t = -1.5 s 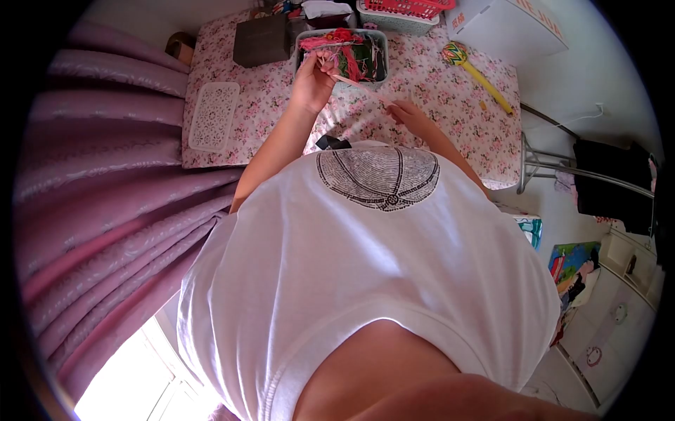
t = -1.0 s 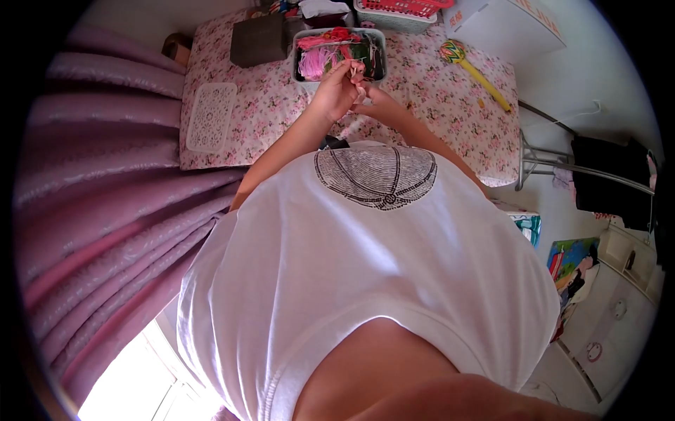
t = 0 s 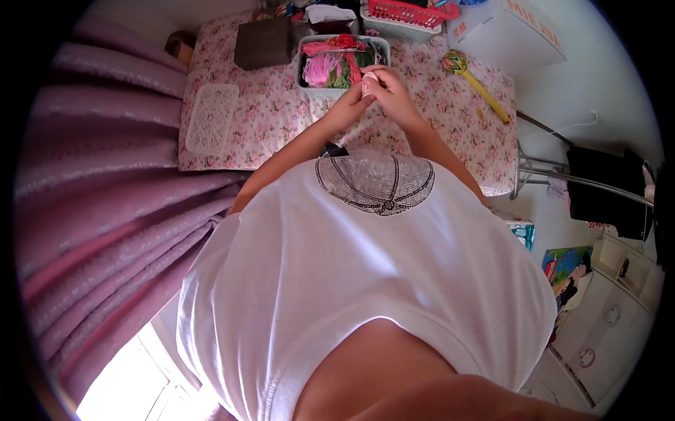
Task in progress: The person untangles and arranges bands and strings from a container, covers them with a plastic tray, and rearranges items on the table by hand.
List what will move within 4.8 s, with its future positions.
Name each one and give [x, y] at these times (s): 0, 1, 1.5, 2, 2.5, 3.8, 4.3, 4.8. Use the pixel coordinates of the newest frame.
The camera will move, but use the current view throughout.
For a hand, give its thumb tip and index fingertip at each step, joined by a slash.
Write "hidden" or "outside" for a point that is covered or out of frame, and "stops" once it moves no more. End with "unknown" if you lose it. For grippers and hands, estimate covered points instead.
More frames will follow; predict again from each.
pale pink band: [368, 83] [338, 64] [326, 51] [328, 50] [328, 50] hidden hidden hidden
white perforated plastic lid: [212, 119] [212, 119] [212, 119] [212, 119] [235, 122] [283, 67] [302, 49] [314, 35]
left hand: [375, 96]/[377, 91] [326, 61]/[326, 62] [316, 57]/[314, 58] [264, 111]/[253, 102] [262, 126]/[256, 117] [270, 102]/[279, 79] [285, 83]/[297, 61] [297, 67]/[308, 45]
right hand: [369, 79]/[366, 77] [349, 67]/[348, 65] [340, 59]/[335, 51] [349, 83]/[349, 73] [339, 99]/[338, 90] [345, 95]/[345, 85] [341, 91]/[345, 85] [340, 77]/[340, 59]

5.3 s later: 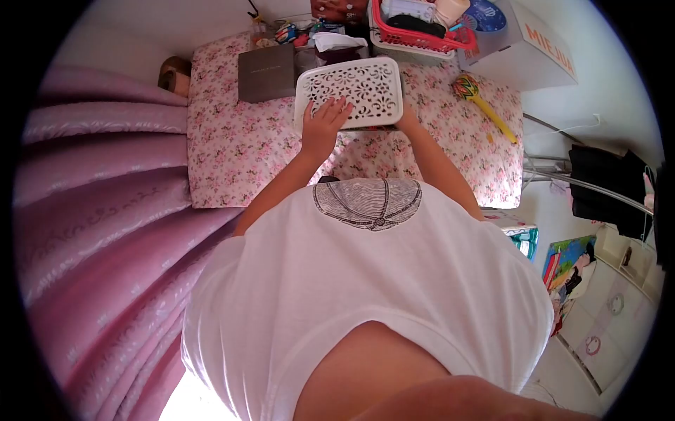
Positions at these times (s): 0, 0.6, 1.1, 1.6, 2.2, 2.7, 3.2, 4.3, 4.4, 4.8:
gray plastic container of strings: [359, 127] hidden hidden hidden hidden hidden [358, 106] [247, 113] [228, 103] [198, 90]
white perforated plastic lid: [349, 95] [356, 96] [355, 97] [357, 95] [355, 95] [356, 94] [357, 99] [245, 103] [221, 96] [191, 86]
left hand: [335, 122]/[350, 106] [353, 115]/[345, 90] [361, 117]/[346, 84] [360, 115]/[347, 82] unknown
right hand: [379, 105]/[380, 87] [402, 96]/[399, 80] [367, 101]/[370, 80] [367, 102]/[372, 80] [367, 99]/[384, 75] [368, 98]/[389, 74] [400, 116]/[401, 110] [320, 89]/[316, 80] [304, 81]/[302, 72] [284, 100]/[281, 98]

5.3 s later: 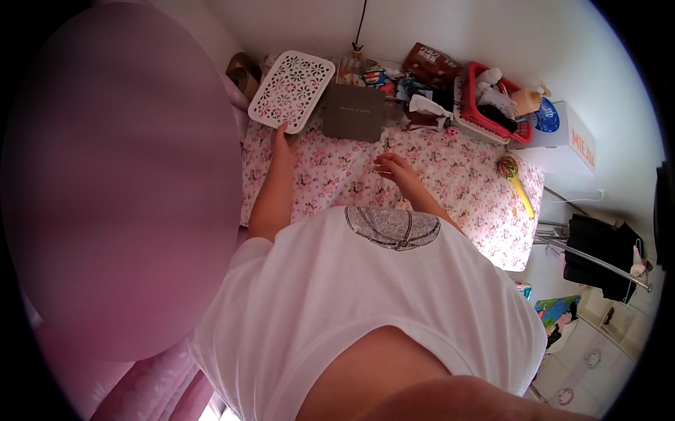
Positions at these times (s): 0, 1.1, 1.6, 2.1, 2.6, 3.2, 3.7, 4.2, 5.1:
gray plastic container of strings: [295, 97] [293, 89] [292, 86] [287, 74] stops
white perforated plastic lid: [292, 91] [290, 81] [289, 78] [285, 65] stops
dark gray square box: [353, 113] [353, 113] [353, 113] [353, 113] [353, 113] [321, 119] [297, 112] [285, 111] [285, 111]
left hand: [286, 124]/[284, 122] [271, 113]/[275, 115] [289, 101]/[289, 102] [280, 86]/[273, 90] [313, 92]/[310, 93] [306, 128]/[289, 120] [319, 139]/[322, 115] [333, 139]/[326, 118] [433, 169]/[434, 162]
right hand: [385, 160]/[379, 158] [373, 166]/[369, 165] [377, 160]/[372, 161] [383, 157]/[379, 156] [385, 150]/[387, 142] [341, 146]/[343, 132] [376, 143]/[371, 143] [420, 180]/[418, 177] [501, 181]/[518, 175]

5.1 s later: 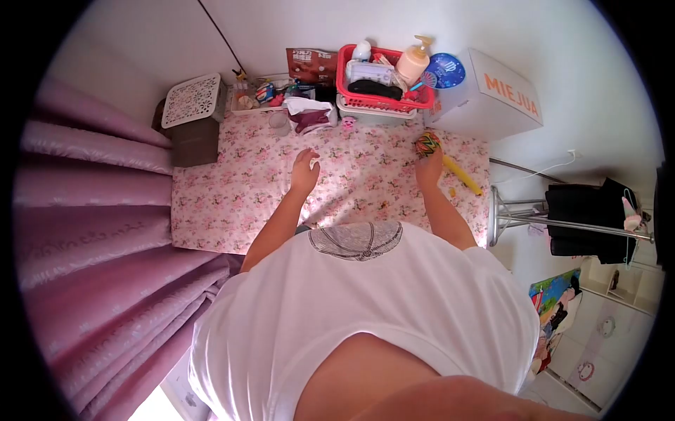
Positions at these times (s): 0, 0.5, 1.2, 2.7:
giant lollipop toy with yellow handle: [451, 165] [448, 166] [367, 167] [412, 137]
left hand: [317, 163]/[317, 156] [341, 167]/[343, 163] [365, 181]/[374, 183] [313, 190]/[315, 185]
right hand: [417, 160]/[437, 147] [416, 143]/[431, 134] [360, 202]/[378, 180] [405, 161]/[422, 147]

